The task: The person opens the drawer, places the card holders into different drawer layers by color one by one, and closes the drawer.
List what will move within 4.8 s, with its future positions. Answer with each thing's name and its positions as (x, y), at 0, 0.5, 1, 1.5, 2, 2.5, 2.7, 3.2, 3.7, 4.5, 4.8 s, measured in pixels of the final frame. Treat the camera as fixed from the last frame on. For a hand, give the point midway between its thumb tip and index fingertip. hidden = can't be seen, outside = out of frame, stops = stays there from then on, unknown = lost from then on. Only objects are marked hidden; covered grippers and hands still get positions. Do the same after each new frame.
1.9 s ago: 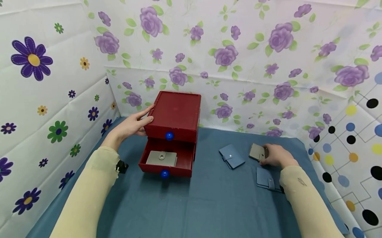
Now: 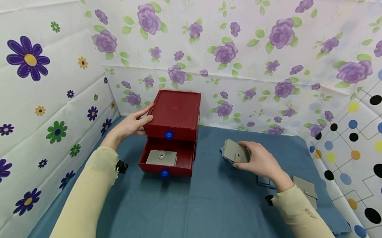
gray card holder: (235, 153) (221, 154) (213, 152) (202, 153) (193, 154) (181, 154) (178, 155) (174, 154) (177, 158) stops
right hand: (232, 153) (219, 155) (211, 152) (202, 154) (193, 155) (181, 155) (178, 155) (174, 154) (175, 157) stops

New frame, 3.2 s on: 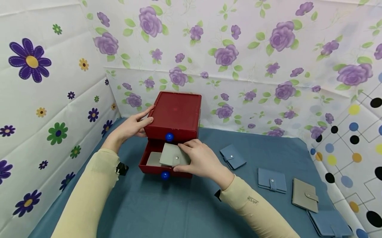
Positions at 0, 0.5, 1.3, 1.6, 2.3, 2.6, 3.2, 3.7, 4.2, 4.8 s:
right hand: (175, 156) (176, 159) (177, 161) (176, 161) (181, 160) (185, 159) (197, 157) (213, 156) (241, 159) (278, 167)

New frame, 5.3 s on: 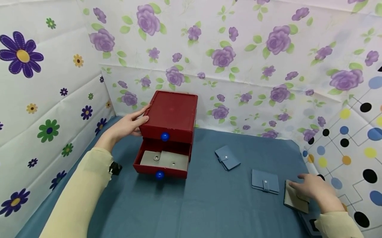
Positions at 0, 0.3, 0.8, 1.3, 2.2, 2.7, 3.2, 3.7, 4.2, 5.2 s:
gray card holder: (296, 197) (296, 197) (295, 196) (295, 193) (294, 190) (295, 190) (295, 192) (297, 192) (297, 188) (264, 167)

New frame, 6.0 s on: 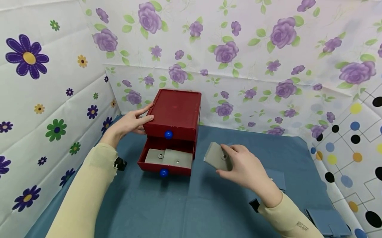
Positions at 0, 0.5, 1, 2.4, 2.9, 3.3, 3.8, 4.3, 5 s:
gray card holder: (218, 157) (198, 153) (182, 151) (157, 152) (154, 155) (155, 154) (159, 154) stops
right hand: (216, 158) (198, 153) (182, 151) (157, 153) (156, 152) (158, 151) (176, 147) (193, 149) (187, 176)

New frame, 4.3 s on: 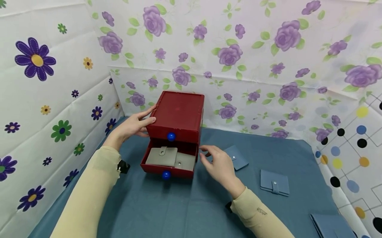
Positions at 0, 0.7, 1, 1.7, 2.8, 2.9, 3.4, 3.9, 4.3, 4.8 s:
red drawer with blue knob: (168, 163) (168, 163) (168, 163) (168, 163) (168, 163) (168, 163) (168, 163) (169, 162) (170, 161) (172, 152)
right hand: (196, 151) (190, 178) (184, 182) (173, 184) (163, 180) (162, 180) (161, 175) (161, 174) (162, 171) (166, 158)

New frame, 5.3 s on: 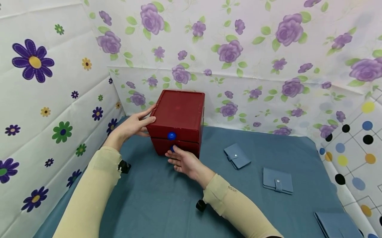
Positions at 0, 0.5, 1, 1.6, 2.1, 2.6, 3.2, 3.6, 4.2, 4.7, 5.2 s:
red drawer with blue knob: (175, 155) (175, 155) (175, 155) (175, 155) (175, 155) (177, 155) (177, 155) (176, 157) (174, 160) (174, 162) (174, 163)
right hand: (169, 148) (169, 147) (169, 147) (168, 159) (173, 157) (174, 154) (173, 156) (171, 160) (170, 165) (170, 170) (170, 172)

